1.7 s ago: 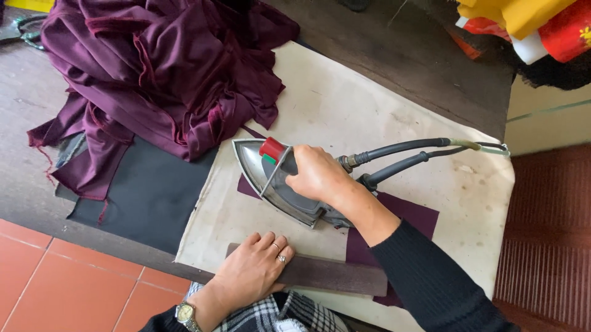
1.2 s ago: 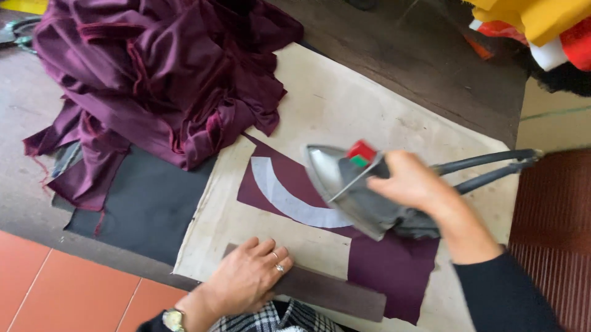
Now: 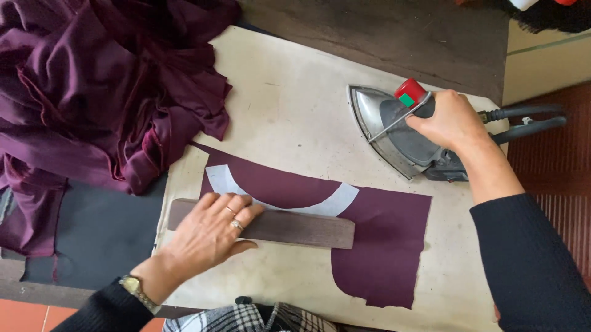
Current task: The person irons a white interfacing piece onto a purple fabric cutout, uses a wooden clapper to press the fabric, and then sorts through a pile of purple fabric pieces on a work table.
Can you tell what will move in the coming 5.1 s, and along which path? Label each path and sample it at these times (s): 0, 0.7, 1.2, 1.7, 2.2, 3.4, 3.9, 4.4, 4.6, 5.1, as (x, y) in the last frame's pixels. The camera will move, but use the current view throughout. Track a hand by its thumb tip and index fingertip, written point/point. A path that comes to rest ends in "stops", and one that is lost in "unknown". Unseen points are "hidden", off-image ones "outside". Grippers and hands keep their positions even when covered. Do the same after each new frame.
steam iron: (411, 136) (408, 135) (408, 134) (409, 135) (408, 134) (409, 136) (423, 127) stops
wooden clapper: (262, 225) (283, 189) (288, 210) (259, 236) (235, 197) (296, 51) (298, 56) stops
purple fabric cutout with white interfacing: (319, 203) (319, 203) (319, 203) (319, 203) (319, 203) (319, 203) (326, 207) (274, 213) (108, 221) outside
left hand: (257, 244)/(260, 203) (279, 212)/(280, 175) (283, 231)/(287, 196) (259, 252)/(261, 218) (233, 215)/(236, 179) (284, 83)/(281, 45) (227, 181)/(205, 173) (156, 192)/(140, 192) outside outside
right hand: (409, 121)/(426, 126) (411, 117)/(423, 123) (412, 119)/(421, 120) (408, 119)/(426, 122) (413, 119)/(424, 123) (439, 122)/(449, 114) (411, 212)/(426, 214) (366, 204)/(388, 188) (237, 208)/(248, 171) outside

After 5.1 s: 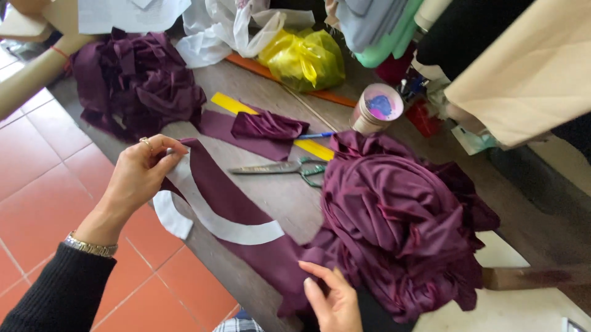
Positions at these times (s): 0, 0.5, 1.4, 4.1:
purple fabric cutout with white interfacing: (254, 231) (239, 196) (246, 197) (246, 197)
blue pen: (316, 136) (316, 136) (316, 136) (413, 83)
small bunch of purple fabric scraps: (261, 130) (261, 130) (267, 131) (275, 103)
left hand: (182, 155)/(186, 156) (171, 133)/(183, 134) (258, 149)/(262, 120) (403, 97)/(408, 79)
right hand: (308, 281)/(301, 265) (296, 234)/(288, 222) (334, 282)/(327, 277) (380, 278)/(376, 280)

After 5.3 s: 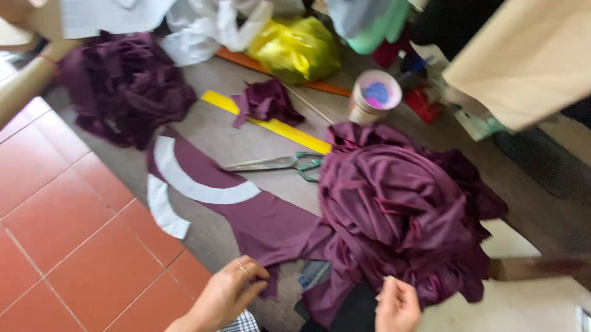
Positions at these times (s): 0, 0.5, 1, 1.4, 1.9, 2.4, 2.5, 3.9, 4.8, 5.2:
narrow purple fabric strip: hidden hidden hidden (123, 70) outside outside outside hidden hidden hidden
long purple fabric offcut: hidden hidden hidden hidden hidden hidden hidden (32, 2) outside outside
left hand: (265, 281)/(266, 280) (112, 152)/(117, 151) (50, 80)/(51, 77) (38, 74)/(41, 71) (40, 24)/(47, 15) (87, 54)/(94, 39) (78, 53)/(86, 41) outside (94, 23)/(101, 27) (146, 71)/(144, 40)
right hand: (390, 278)/(390, 281) (273, 197)/(271, 201) (117, 102)/(121, 90) (115, 75)/(120, 75) outside outside outside (50, 8)/(35, 0) outside outside

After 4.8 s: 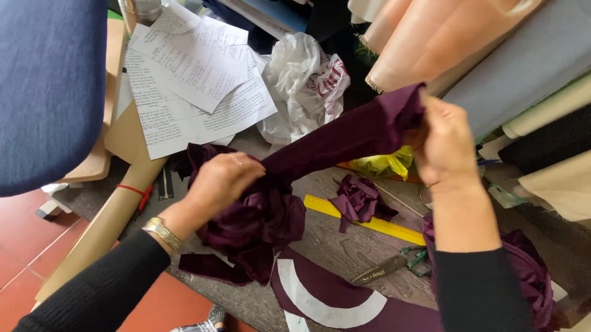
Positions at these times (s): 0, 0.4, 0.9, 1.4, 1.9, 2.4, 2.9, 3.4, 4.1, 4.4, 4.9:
long purple fabric offcut: (337, 136) (351, 130) (352, 145) (317, 153) (318, 165) (384, 128) (325, 105) (328, 171) (256, 173) (310, 185) (355, 173)
left hand: (262, 171)/(264, 171) (295, 205)/(286, 171) (342, 182)/(324, 144) (284, 118)/(294, 131) (334, 148)/(330, 129) (222, 136)/(227, 128) (204, 53)/(201, 56) (209, 119)/(215, 136) (208, 119)/(209, 132) (313, 147)/(295, 159) (293, 174)/(284, 163)
right hand: (416, 88)/(396, 106) (436, 89)/(427, 99) (378, 115)/(360, 130) (369, 153)/(361, 171) (331, 132)/(330, 128) (563, 45)/(557, 63) (511, 133)/(516, 143) (475, 171)/(473, 172) (455, 180)/(446, 180) (359, 188)/(359, 151) (415, 156)/(413, 153)

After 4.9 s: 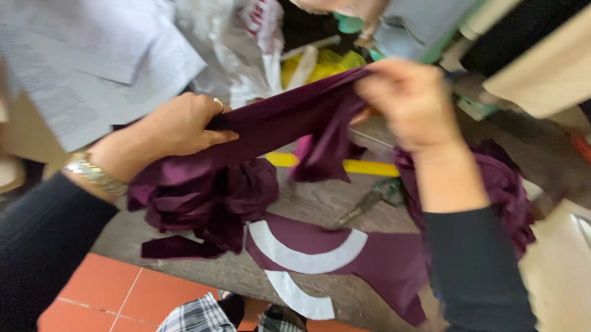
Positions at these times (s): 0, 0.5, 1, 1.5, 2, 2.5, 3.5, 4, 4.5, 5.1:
long purple fabric offcut: (282, 120) (346, 81) (234, 129) (353, 125) (324, 163) stops
purple fabric offcut with cut opening: hidden hidden hidden hidden (227, 187) (258, 142) (194, 103) (204, 117) (196, 138) (223, 107)
left hand: (234, 138)/(223, 127) (161, 145)/(160, 138) (259, 69)/(285, 64) (197, 252)/(195, 239) (213, 208)/(214, 197) (257, 178)/(240, 124) (158, 74)/(152, 75) (144, 70)/(147, 73) (210, 57)/(183, 24) (274, 120)/(244, 119)
right hand: (358, 85)/(357, 82) (512, 29)/(502, 17) (296, 110)/(281, 62) (410, 80)/(422, 92) (266, 202)/(262, 197) (303, 99)/(293, 93) (330, 90)/(360, 108) (330, 98)/(324, 96) (290, 65)/(293, 79) (318, 2)/outside

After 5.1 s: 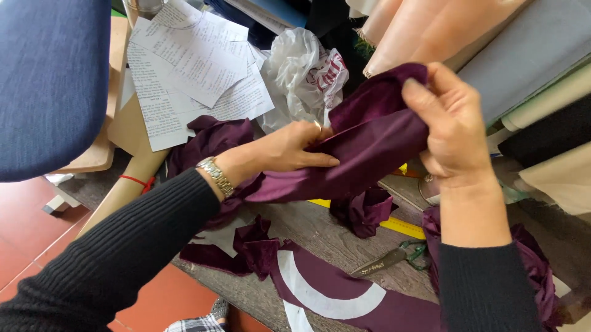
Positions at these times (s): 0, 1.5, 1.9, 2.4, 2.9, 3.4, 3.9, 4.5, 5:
purple fabric offcut with cut opening: (351, 148) (342, 164) (352, 175) (360, 205) (374, 210) stops
large purple fabric piece: hidden (184, 191) (184, 191) (213, 174) (231, 161) (315, 129) (316, 140) (345, 139) (576, 164)
left hand: (339, 161)/(313, 155) (246, 56)/(247, 69) (342, 118)/(358, 111) (219, 155)/(214, 151) (258, 100)/(252, 105) (280, 182)/(269, 112) (272, 87)/(279, 100) (364, 106)/(364, 58) (364, 171)/(353, 169)
right hand: (404, 86)/(401, 84) (497, 100)/(509, 93) (370, 141)/(369, 136) (369, 199)/(364, 182) (268, 136)/(265, 128) (349, 56)/(340, 69) (365, 100)/(358, 106) (375, 75)/(361, 78) outside

